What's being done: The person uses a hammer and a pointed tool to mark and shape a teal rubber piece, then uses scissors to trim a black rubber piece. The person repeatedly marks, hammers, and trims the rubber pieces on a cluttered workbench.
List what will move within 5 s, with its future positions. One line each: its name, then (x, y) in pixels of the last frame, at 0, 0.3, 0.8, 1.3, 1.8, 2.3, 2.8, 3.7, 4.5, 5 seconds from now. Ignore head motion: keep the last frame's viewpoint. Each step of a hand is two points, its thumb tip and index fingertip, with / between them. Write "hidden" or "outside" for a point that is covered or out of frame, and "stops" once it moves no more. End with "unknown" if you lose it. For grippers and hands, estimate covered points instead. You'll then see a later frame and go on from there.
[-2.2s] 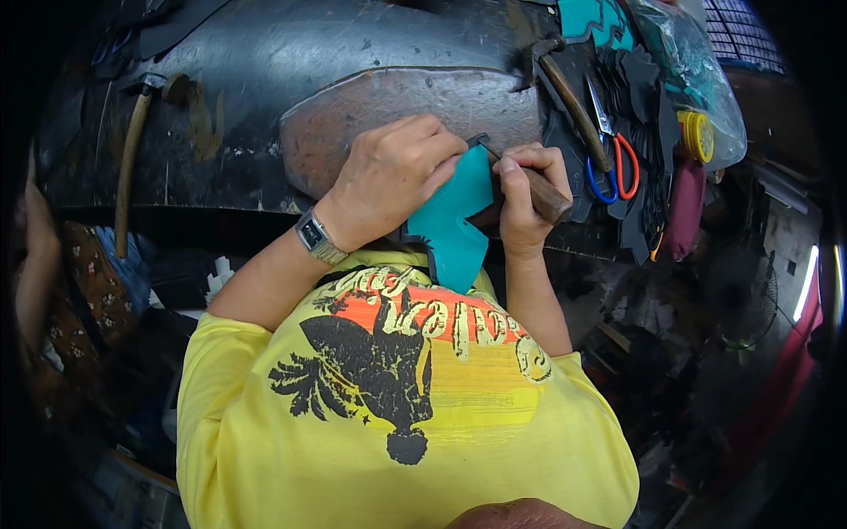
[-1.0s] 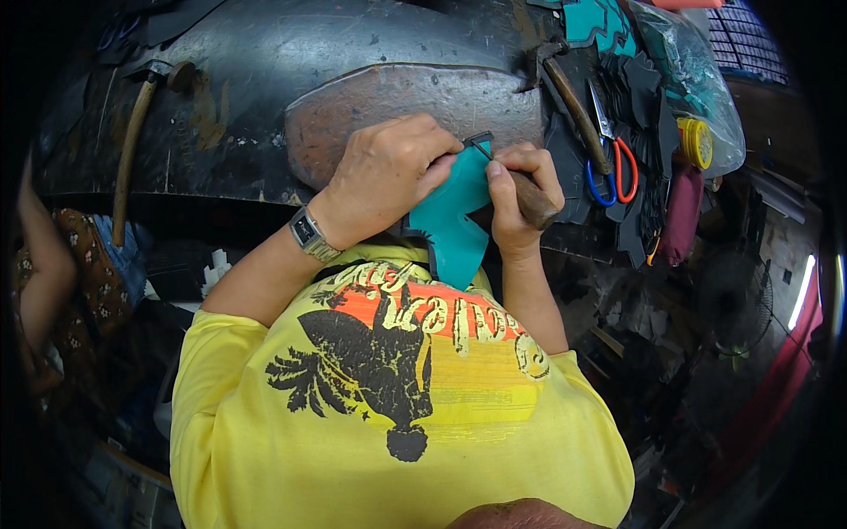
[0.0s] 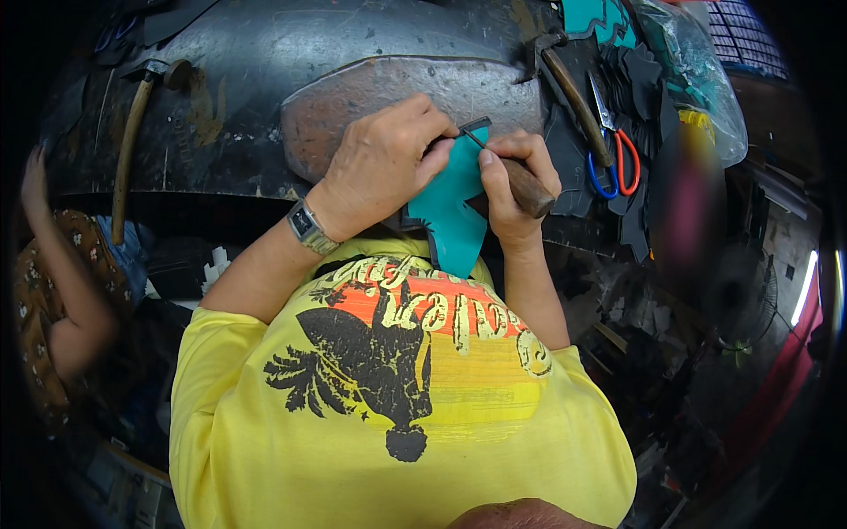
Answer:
teal rubber piece with black edging: (449, 198) (435, 181) (426, 198) stops
wooden-handled awl: (515, 179) (509, 163) (484, 192) (490, 194) (505, 196) (507, 196) (494, 192) (506, 195) (497, 191) (494, 190)
left hand: (447, 146)/(448, 132) (448, 121)/(446, 108) (437, 140)/(435, 129) (433, 143)/(440, 131) (434, 150)/(445, 138) (438, 150)/(440, 139) (435, 146)/(439, 129) stops
right hand: (483, 152)/(493, 150) (479, 136)/(490, 136) (460, 163)/(470, 164) (462, 168)/(473, 162) (474, 169)/(485, 163) (473, 170)/(485, 165) (462, 167)/(473, 159) (474, 167)/(484, 161) (464, 166)/(474, 160) (460, 164)/(472, 158)

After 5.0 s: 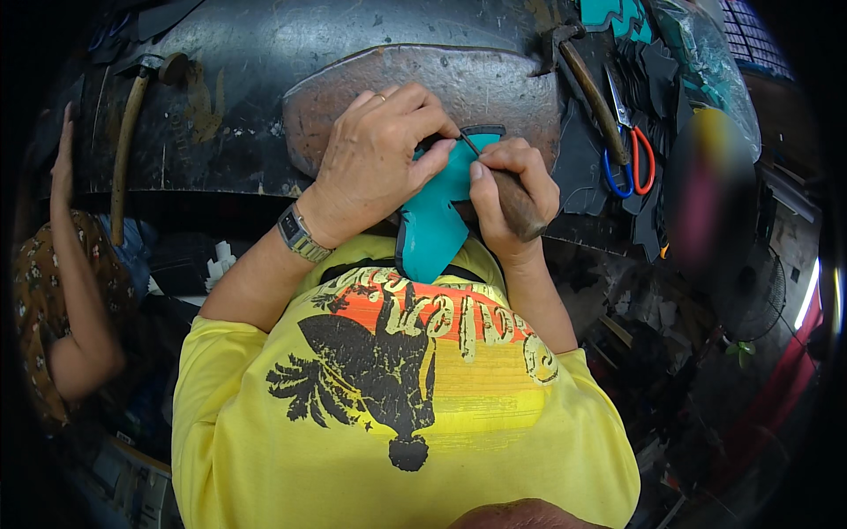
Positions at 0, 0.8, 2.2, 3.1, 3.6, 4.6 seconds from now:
teal rubber piece with black edging: (437, 200) (437, 200) (402, 176) (408, 191) stops
wooden-handled awl: (508, 194) (512, 192) (481, 185) (497, 198) (489, 207) (471, 207)
left hand: (443, 147)/(445, 132) (436, 156)/(436, 133) (435, 123)/(436, 109) (421, 157)/(439, 126) (422, 161)/(445, 133) (419, 159)/(435, 132)
right hand: (473, 165)/(486, 161) (475, 163)/(488, 158) (461, 154)/(472, 156) (460, 171)/(476, 167) (462, 175)/(474, 170) (448, 172)/(459, 165)

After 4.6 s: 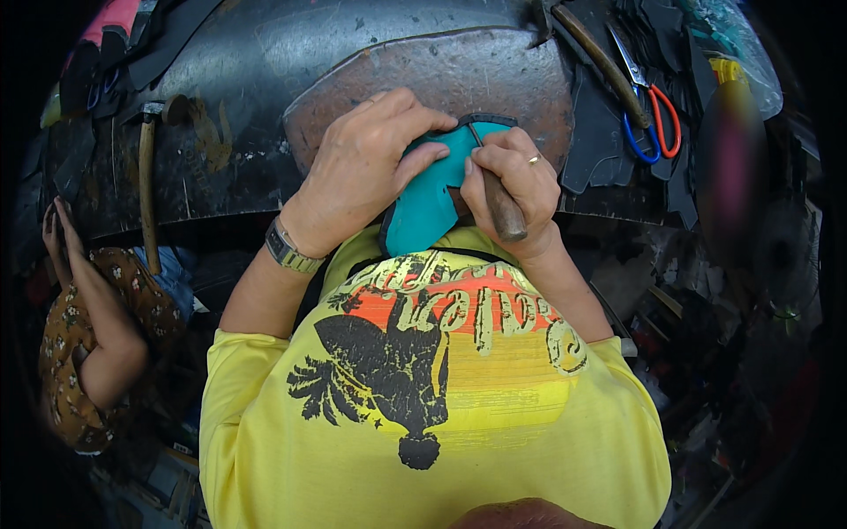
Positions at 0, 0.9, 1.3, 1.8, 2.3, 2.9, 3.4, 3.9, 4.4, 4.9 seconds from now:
teal rubber piece with black edging: (431, 185) (430, 176) (417, 165) (413, 160) (419, 157) (448, 195) (446, 196) (443, 198) (440, 199) (437, 201)
wooden-handled awl: (496, 193) (542, 171) (520, 158) (505, 145) (509, 155) (541, 189) (533, 179) (534, 170) (526, 176) (499, 195)
left hand: (437, 152)/(447, 123) (447, 123)/(455, 98) (449, 109)/(446, 91) (443, 100)/(437, 85) (448, 86)/(434, 81) (447, 135)/(447, 122) (443, 146)/(441, 131) (434, 148)/(428, 138) (430, 150)/(427, 139) (426, 156)/(424, 141)
right hand: (469, 160)/(477, 153) (499, 140)/(508, 129) (478, 136)/(496, 124) (471, 129)/(494, 119) (480, 132)/(499, 123) (498, 164)/(511, 149) (493, 162)/(502, 148) (486, 158)/(502, 144) (477, 162)/(493, 151) (461, 170)/(470, 163)

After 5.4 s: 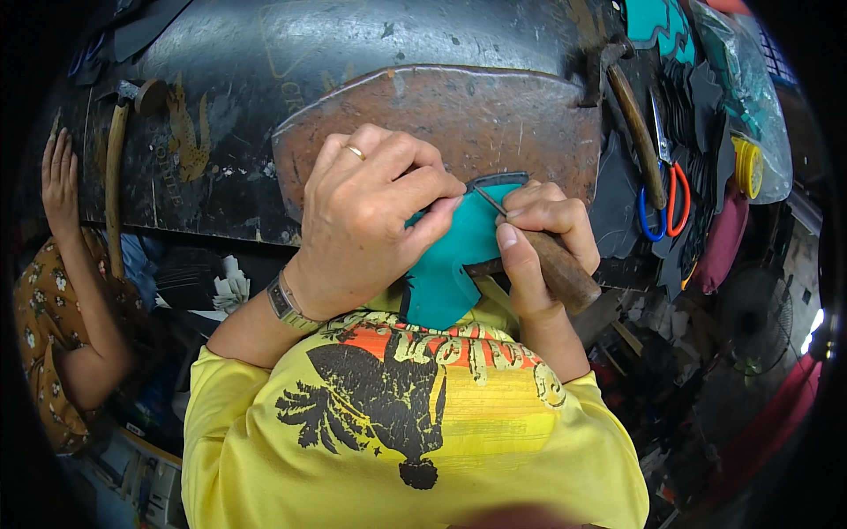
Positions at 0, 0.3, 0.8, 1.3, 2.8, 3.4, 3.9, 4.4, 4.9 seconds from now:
teal rubber piece with black edging: (450, 257) (448, 256) (448, 256) (446, 255) (442, 262) (441, 256) (440, 255) (429, 243) (436, 242)
wooden-handled awl: (547, 257) (539, 259) (551, 255) (541, 258) (528, 266) (531, 261) (516, 263) (517, 251) (527, 255)
left hand: (440, 198)/(449, 188) (440, 203)/(444, 192) (435, 202)/(436, 191) (436, 204)/(438, 196) (434, 217)/(432, 208) (431, 211)/(433, 199) (421, 224)/(422, 188) (408, 189)/(393, 165) (436, 207)/(443, 168)
right hand: (500, 227)/(516, 223) (487, 224)/(506, 221) (501, 225)/(518, 218) (489, 231)/(510, 221) (479, 236)/(494, 228) (481, 230)/(498, 223) (473, 223)/(484, 219) (484, 212)/(495, 212) (489, 219)/(506, 222)

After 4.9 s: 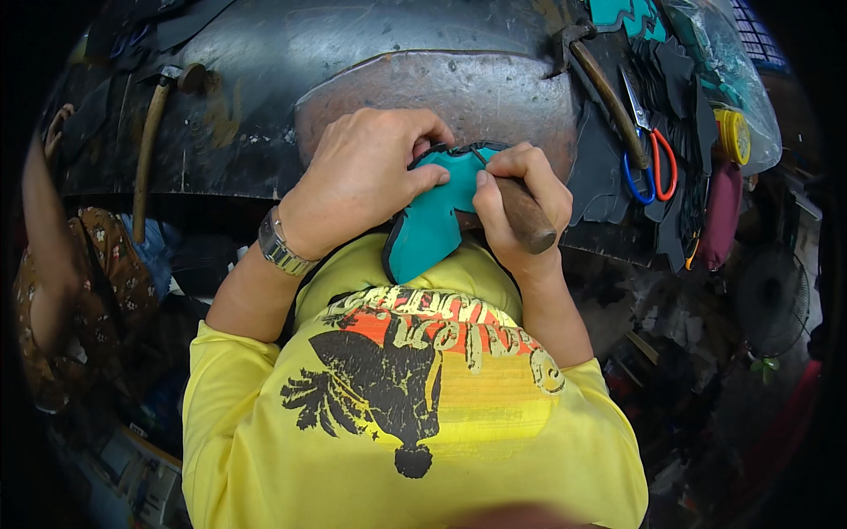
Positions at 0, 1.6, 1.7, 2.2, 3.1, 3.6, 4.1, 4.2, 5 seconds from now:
teal rubber piece with black edging: (434, 205) (443, 219) (443, 219) (454, 190) (457, 193) (458, 195) (458, 202) stops
wooden-handled awl: (517, 208) (511, 230) (522, 220) (614, 101) (610, 250) (555, 237) (564, 258) (591, 277) (577, 272)
claw hammer with dark wooden handle: (605, 93) (605, 93) (605, 93) (596, 70) (598, 156) (540, 167) (545, 179) (579, 182) (551, 182)
left hand: (433, 173)/(437, 139) (442, 188)/(453, 167) (444, 183)/(455, 162) (455, 155)/(458, 130) unknown
right hand: (480, 178)/(494, 176) (477, 197)/(485, 190) (484, 191)/(495, 180) (601, 88)/(616, 77) (559, 197)/(586, 154) (527, 203)/(544, 153) (536, 220)/(553, 170) (552, 224)/(584, 178) (535, 225)/(553, 174)

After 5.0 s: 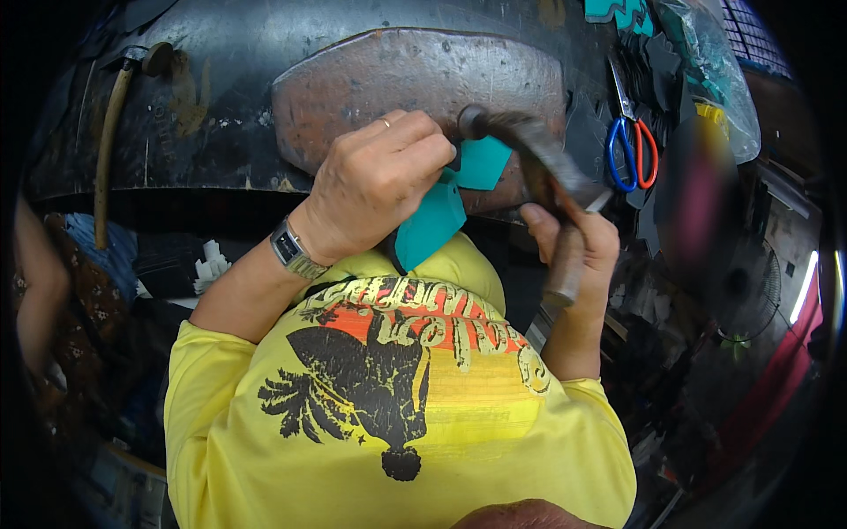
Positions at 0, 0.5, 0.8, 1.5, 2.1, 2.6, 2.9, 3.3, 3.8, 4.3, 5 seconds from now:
teal rubber piece with black edging: (443, 190) (447, 189) (448, 192) (468, 185) (456, 184) (447, 191) (454, 179) (451, 180) (448, 183) (440, 192) (443, 178)
wooden-handled awl: (566, 261) (581, 280) (538, 254) (571, 212) (482, 221) (464, 244) (450, 252) (455, 252) (459, 252) (464, 252) (438, 261)
claw hammer with dark wooden handle: (539, 169) (572, 173) (519, 173) (587, 125) stops
left hand: (429, 167)/(443, 153) (434, 165)/(441, 154) (439, 164)/(440, 148) (437, 164)/(437, 154) (429, 158)/(424, 149) (408, 165)/(417, 135) (405, 165)/(409, 132) (387, 183)/(403, 169) (379, 182)/(403, 171) (388, 171)/(408, 164) (382, 164)/(389, 149)
right hand: (521, 213)/(543, 162) (530, 213)/(558, 169) (499, 215)/(517, 163) (552, 156)/(557, 141) (459, 192)/(469, 182) (453, 234)/(466, 215) (450, 247)/(461, 226) (446, 245)/(462, 236) (440, 250)/(454, 234) (447, 232)/(453, 214) (435, 257)/(438, 224)

